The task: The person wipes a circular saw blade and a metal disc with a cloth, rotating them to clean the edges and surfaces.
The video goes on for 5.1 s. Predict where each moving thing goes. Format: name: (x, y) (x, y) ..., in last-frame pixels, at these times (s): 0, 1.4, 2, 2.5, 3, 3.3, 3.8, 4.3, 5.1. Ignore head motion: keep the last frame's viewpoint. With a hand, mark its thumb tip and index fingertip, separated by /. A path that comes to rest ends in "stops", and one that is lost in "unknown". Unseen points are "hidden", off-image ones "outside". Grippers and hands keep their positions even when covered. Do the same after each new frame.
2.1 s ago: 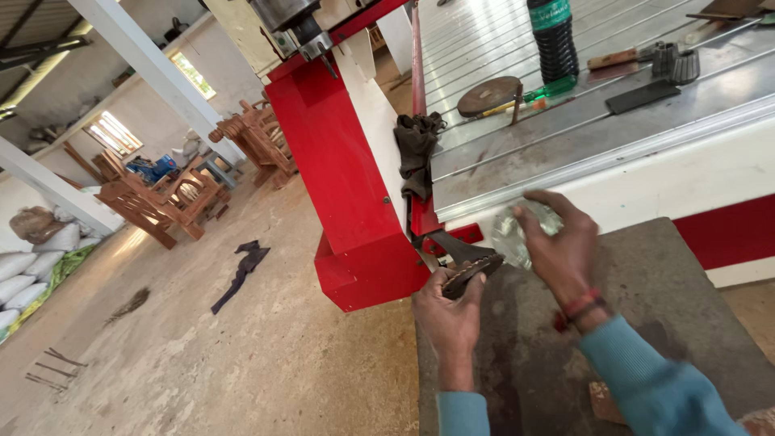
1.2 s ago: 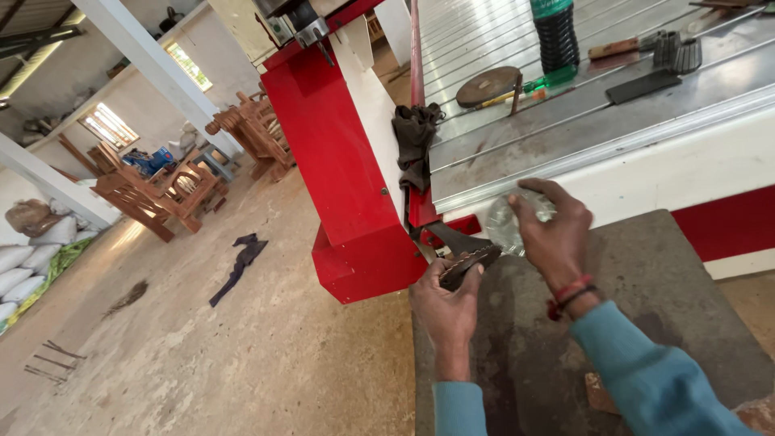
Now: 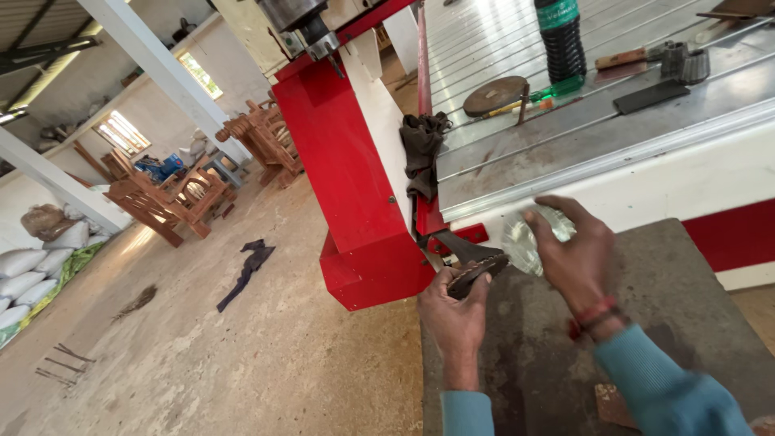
shiny metal disc: (536, 240) (534, 237) (521, 227) (541, 242) (527, 231) (537, 237) (525, 226) (541, 244) (534, 236)
right hand: (531, 223)/(542, 208) (525, 212)/(536, 196) (515, 203)/(523, 191) (536, 219)/(545, 207) (524, 211)/(532, 200) (530, 211)/(541, 198) (519, 202)/(530, 191) (533, 218)/(543, 203) (526, 212)/(535, 199)

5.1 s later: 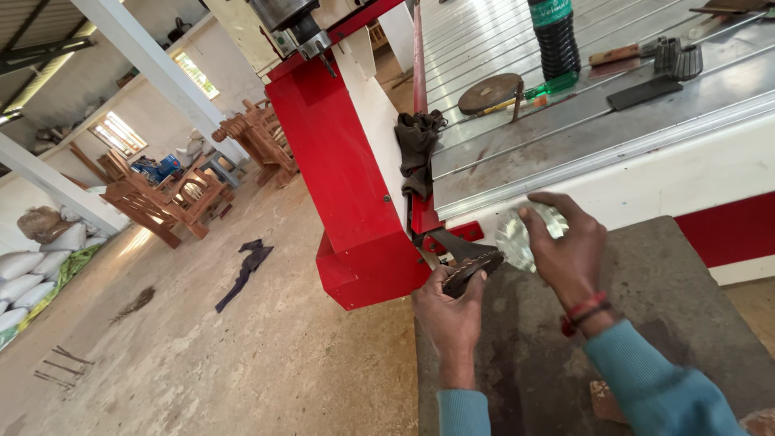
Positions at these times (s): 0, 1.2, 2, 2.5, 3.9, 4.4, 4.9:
shiny metal disc: (532, 236) (520, 222) (529, 234) (536, 242) (560, 229) (536, 288) (531, 289)
right hand: (524, 211)/(533, 199) (508, 195)/(518, 182) (520, 207)/(528, 194) (527, 216)/(536, 203) (560, 203)/(566, 193) (512, 269)/(512, 248) (511, 270)/(509, 250)

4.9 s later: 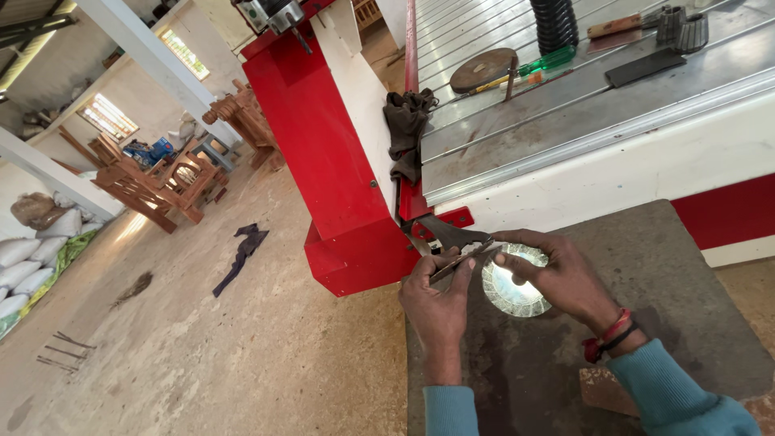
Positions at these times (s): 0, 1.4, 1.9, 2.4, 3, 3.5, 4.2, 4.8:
toothed circular saw blade: (464, 260) (460, 260) (460, 261) (482, 254) (500, 244) (448, 261) (448, 266) (462, 267)
shiny metal disc: (518, 280) (516, 278) (507, 299) (525, 279) (554, 271) (518, 275) (525, 283) (535, 280)
left hand: (471, 264)/(459, 263) (470, 265)/(456, 262) (469, 264)/(456, 261) (488, 258)/(477, 255) (496, 252)/(487, 246) (441, 272)/(440, 268) (437, 273)/(435, 265) (455, 272)/(452, 265)
right hand: (497, 261)/(496, 240) (494, 265)/(491, 234) (491, 287)/(496, 237) (514, 248)/(506, 231) (544, 238)/(544, 224) (506, 255)/(501, 243) (501, 256)/(504, 256) (512, 254)/(510, 256)

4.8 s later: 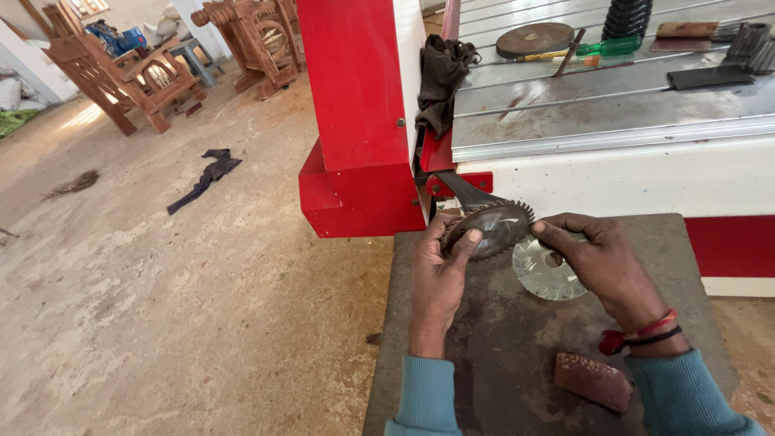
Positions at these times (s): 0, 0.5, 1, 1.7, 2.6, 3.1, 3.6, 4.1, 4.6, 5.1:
toothed circular saw blade: (488, 231) (521, 238) (534, 241) (537, 244) (560, 235) (548, 236) (514, 224) (512, 221) (527, 234) (526, 233)
shiny metal disc: (553, 260) (551, 271) (546, 296) (537, 314) hidden hidden (524, 334) (531, 334) (567, 338) (568, 336)
left hand: (480, 234)/(476, 228) (531, 242)/(528, 235) (551, 246)/(539, 236) (549, 246)/(546, 234) (562, 248)/(556, 236) (542, 252)/(531, 251) (518, 236)/(506, 218) (533, 230)/(502, 188) (536, 230)/(477, 177) (546, 246)/(480, 187)
right hand: (538, 230)/(532, 233) (545, 236)/(533, 237) (534, 248)/(518, 247) (521, 264)/(507, 264) (531, 302)/(524, 298) (521, 354)/(492, 299) (499, 297)/(500, 305) (523, 297)/(506, 304) (559, 293)/(538, 298) (561, 292)/(540, 297)

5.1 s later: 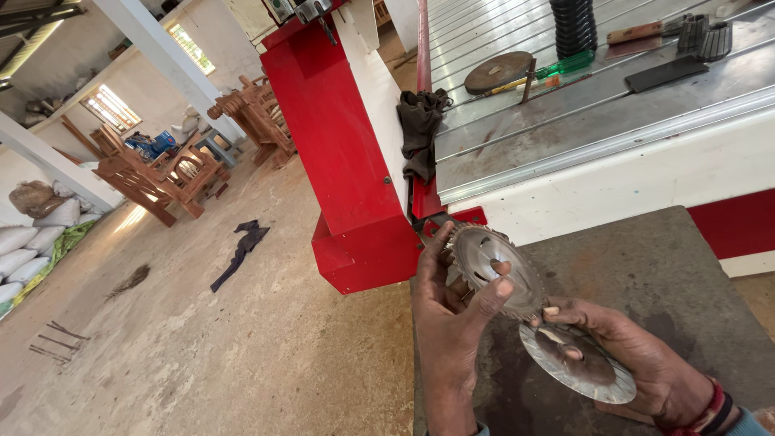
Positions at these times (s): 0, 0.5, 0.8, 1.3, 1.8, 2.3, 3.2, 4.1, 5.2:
toothed circular saw blade: (496, 270) (494, 268) (497, 271) (494, 270) (495, 268) (492, 264) (508, 249) (521, 261) (472, 261)
shiny metal disc: (576, 358) (575, 354) (576, 353) (575, 356) (574, 353) (577, 354) (569, 329) (573, 321) (525, 292)
left hand: (509, 283)/(451, 230) (535, 290)/(449, 229) (533, 292)/(451, 236) (530, 286)/(451, 237) (527, 287)/(449, 236) (533, 270)/(455, 241) (497, 283)/(447, 245) (502, 285)/(462, 254) (460, 280)/(445, 262)
right hand: (560, 313)/(542, 321) (562, 310)/(553, 320) (564, 308)/(550, 320) (559, 314)/(546, 322) (562, 310)/(546, 319) (564, 310)/(544, 320) (560, 285)/(545, 294) (567, 291)/(561, 289) (508, 264)/(510, 265)

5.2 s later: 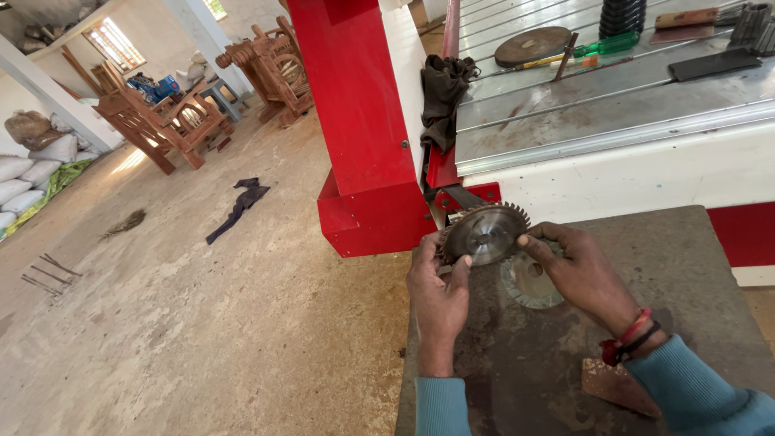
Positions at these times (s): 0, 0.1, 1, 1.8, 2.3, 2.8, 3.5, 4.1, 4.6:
shiny metal disc: (534, 272) (532, 269) (539, 278) (533, 272) (541, 265) (551, 263) (535, 261) (537, 258) (556, 246)
left hand: (471, 253)/(457, 234) (467, 254)/(455, 234) (502, 232)/(472, 215) (499, 235)/(472, 233) (503, 234)/(478, 231) (492, 232)/(474, 225) (484, 243)/(479, 238) (482, 242)/(469, 228) (506, 229)/(477, 232)
right hand: (521, 243)/(521, 245) (517, 240)/(518, 244) (525, 256)/(526, 248) (522, 246)/(523, 235) (525, 241)/(524, 229) (538, 240)/(531, 231) (520, 242)/(516, 232) (520, 235)/(519, 229) (538, 225)/(542, 204)

